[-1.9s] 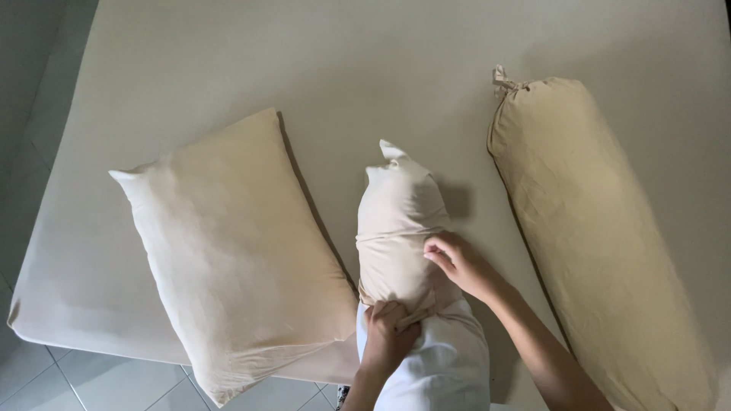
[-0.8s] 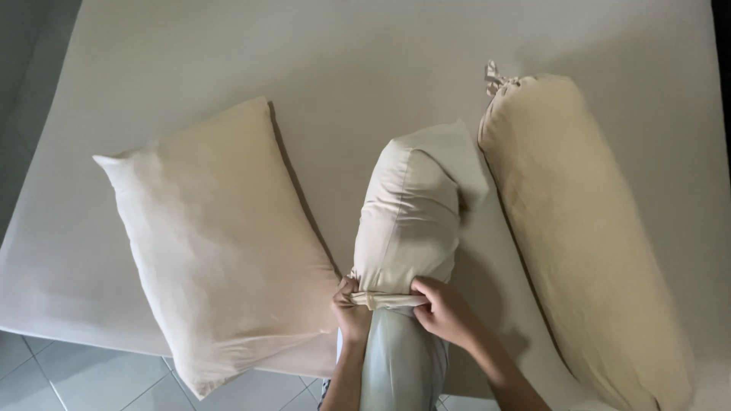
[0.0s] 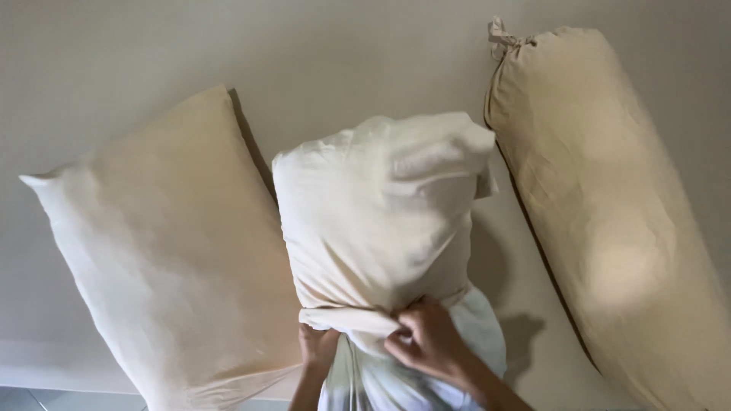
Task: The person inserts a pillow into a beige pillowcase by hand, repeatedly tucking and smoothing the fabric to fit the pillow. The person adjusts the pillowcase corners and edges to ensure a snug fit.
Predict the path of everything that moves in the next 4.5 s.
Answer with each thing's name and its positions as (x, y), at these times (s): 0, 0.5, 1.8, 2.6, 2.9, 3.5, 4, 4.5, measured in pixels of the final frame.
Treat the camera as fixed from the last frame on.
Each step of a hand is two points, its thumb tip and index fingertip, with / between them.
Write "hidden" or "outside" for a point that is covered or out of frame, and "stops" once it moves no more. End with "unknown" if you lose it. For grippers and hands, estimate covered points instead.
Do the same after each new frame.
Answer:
beige pillowcase: (379, 223) (382, 221) (442, 242) (404, 279) (403, 272) (446, 258) (470, 261) (480, 263)
white pillow: (400, 331) (407, 323) (424, 374) (419, 404) (412, 386) (441, 369) (453, 370) (461, 377)
left hand: (342, 324)/(325, 310) (364, 326)/(355, 287) (426, 365)/(396, 324) outside/(409, 397) outside/(400, 399) (427, 315)/(428, 318) (395, 259)/(366, 252) (412, 289)/(415, 316)
right hand: (392, 336)/(401, 345) (455, 277)/(456, 260) (412, 330)/(407, 312) (436, 264)/(443, 231) (448, 263)/(446, 257) (497, 264)/(496, 265) (487, 303)/(483, 302) (478, 234)/(486, 222)

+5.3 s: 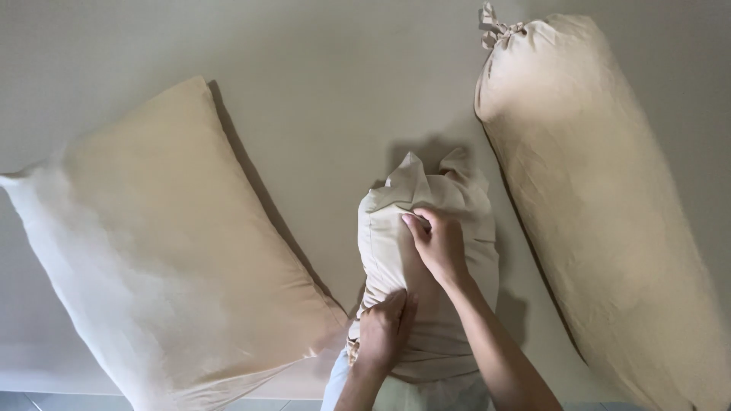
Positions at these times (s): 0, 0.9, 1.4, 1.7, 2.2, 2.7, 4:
beige pillowcase: (428, 268) (442, 280) (421, 276) (415, 269) (403, 228) (402, 226) (443, 235)
white pillow: (417, 382) (421, 396) (415, 387) (407, 383) (398, 344) (391, 347) (420, 379)
left hand: (410, 296)/(403, 313) (401, 251)/(409, 273) (367, 296)/(369, 299) (369, 299)/(354, 288) (341, 239)/(345, 277) (342, 271)/(339, 280) (376, 284)/(382, 274)
right hand: (406, 219)/(411, 215) (393, 244)/(392, 245) (416, 282)/(422, 274) (404, 318)/(400, 310) (429, 251)/(428, 247) (403, 258)/(404, 244) (400, 296)/(392, 280)

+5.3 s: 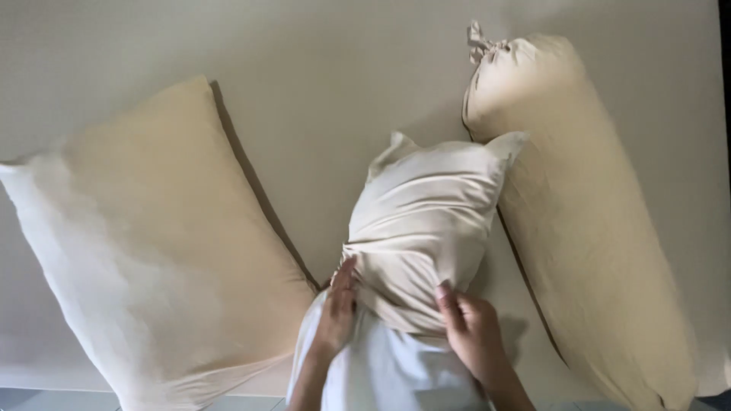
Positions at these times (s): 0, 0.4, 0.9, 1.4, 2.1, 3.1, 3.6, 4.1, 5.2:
beige pillowcase: (420, 231) (407, 236) (395, 247) (403, 232) (421, 231) (353, 192) (364, 196) (344, 216) (316, 189)
white pillow: (394, 348) (392, 360) (387, 368) (391, 347) (407, 336) (385, 306) (388, 312) (373, 329) (328, 298)
left hand: (348, 290)/(352, 258) (421, 281)/(408, 280) (381, 327)/(386, 320) (415, 303)/(413, 298) (362, 290)/(365, 277) (369, 302)/(338, 255) (361, 253)/(358, 247) (362, 287)/(310, 265) (261, 271)/(284, 270)
right hand: (441, 296)/(438, 310) (452, 249)/(460, 224) (434, 295)/(433, 292) (406, 272)/(411, 237) (482, 271)/(523, 254) (372, 204)/(379, 190) (403, 232)/(403, 220) (360, 284)/(350, 284) (398, 244)/(393, 249)

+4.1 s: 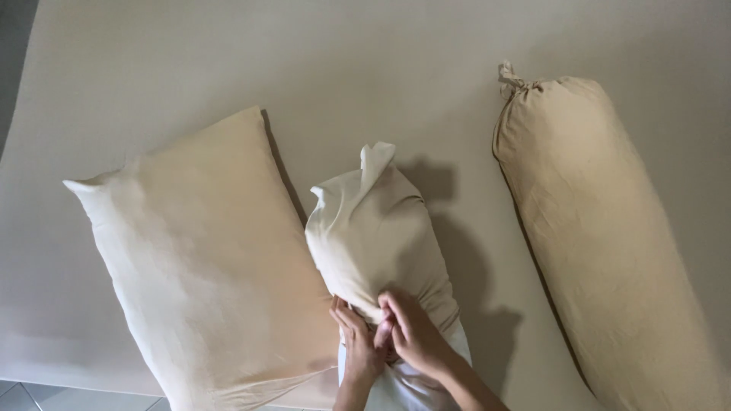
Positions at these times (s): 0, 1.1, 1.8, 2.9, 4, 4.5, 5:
beige pillowcase: (379, 249) (350, 219) (403, 241) (393, 260) (432, 259) (445, 257) (440, 259)
white pillow: (402, 360) (354, 325) (416, 358) (419, 363) (442, 363) (448, 377) (446, 370)
left hand: (394, 318)/(343, 292) (294, 293)/(313, 293) (410, 277)/(393, 261) (425, 309)/(427, 301) (378, 264)/(378, 277) (381, 283)/(370, 269) (359, 281)/(381, 298)
right hand: (392, 314)/(383, 315) (425, 276)/(419, 280) (445, 327)/(448, 334) (466, 288)/(452, 271) (431, 233)/(427, 232) (447, 307)/(443, 315) (423, 288)/(422, 291)

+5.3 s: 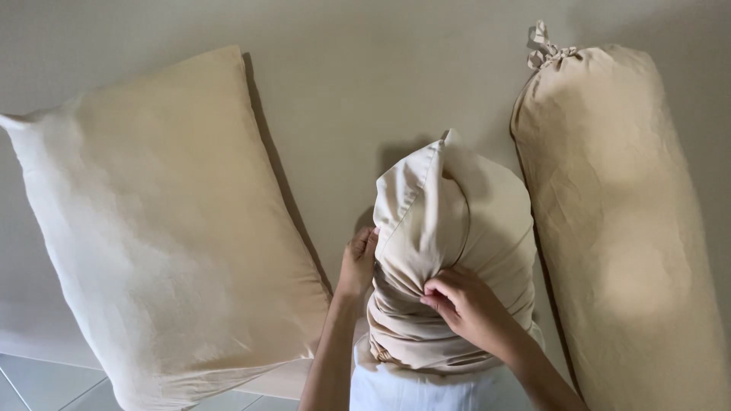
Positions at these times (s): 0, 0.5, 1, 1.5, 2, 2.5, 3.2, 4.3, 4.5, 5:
beige pillowcase: (452, 260) (453, 254) (439, 263) (414, 236) (398, 240) (378, 245) (399, 253) (397, 248) (403, 252) (435, 258)
white pillow: (440, 382) (439, 375) (438, 379) (421, 352) (407, 352) (395, 375) (408, 376) (402, 360) (405, 362) (414, 369)
left hand: (377, 232)/(384, 243) (383, 261)/(382, 275) (376, 291)/(377, 293) (381, 282)/(336, 268) (363, 269)/(318, 267) (397, 244)/(380, 240) (449, 278)/(440, 279) (424, 324)/(420, 295) (337, 262)/(308, 256) (357, 264)/(360, 281)
right hand: (423, 302)/(428, 296) (414, 285)/(412, 282) (451, 271)/(440, 239) (443, 299)/(440, 301) (462, 287)/(463, 305) (439, 287)/(425, 309) (471, 229)/(458, 224) (478, 279)/(467, 257) (451, 258)/(460, 244) (436, 316)/(434, 312)

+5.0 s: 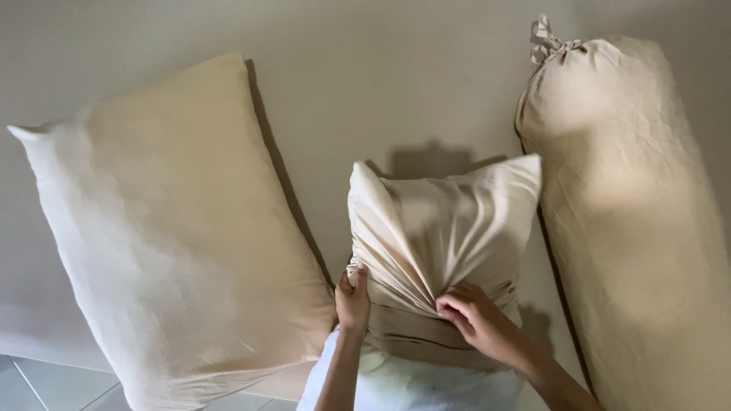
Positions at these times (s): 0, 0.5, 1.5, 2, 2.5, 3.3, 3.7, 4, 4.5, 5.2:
beige pillowcase: (440, 260) (472, 264) (477, 258) (426, 252) (424, 262) (351, 255) (355, 259) (365, 263) (377, 265) (396, 272)
white pillow: (420, 371) (446, 375) (445, 373) (421, 361) (407, 362) (363, 370) (364, 372) (366, 375) (374, 375) (387, 378)
left hand: (362, 268)/(365, 284) (435, 305)/(439, 289) (461, 327)/(460, 312) (339, 262)/(342, 262) (405, 277)/(382, 243) (368, 240)/(342, 236) (373, 256)/(352, 248) (359, 250)/(356, 247) (393, 283)/(394, 282) (430, 301)/(414, 309)
right hand: (442, 318)/(440, 314) (384, 281)/(390, 280) (414, 258)/(413, 255) (470, 264)/(470, 247) (500, 271)/(488, 266) (398, 256)/(382, 264) (402, 202)/(397, 188) (444, 254)/(425, 249) (445, 254)/(439, 242) (458, 302)/(454, 286)

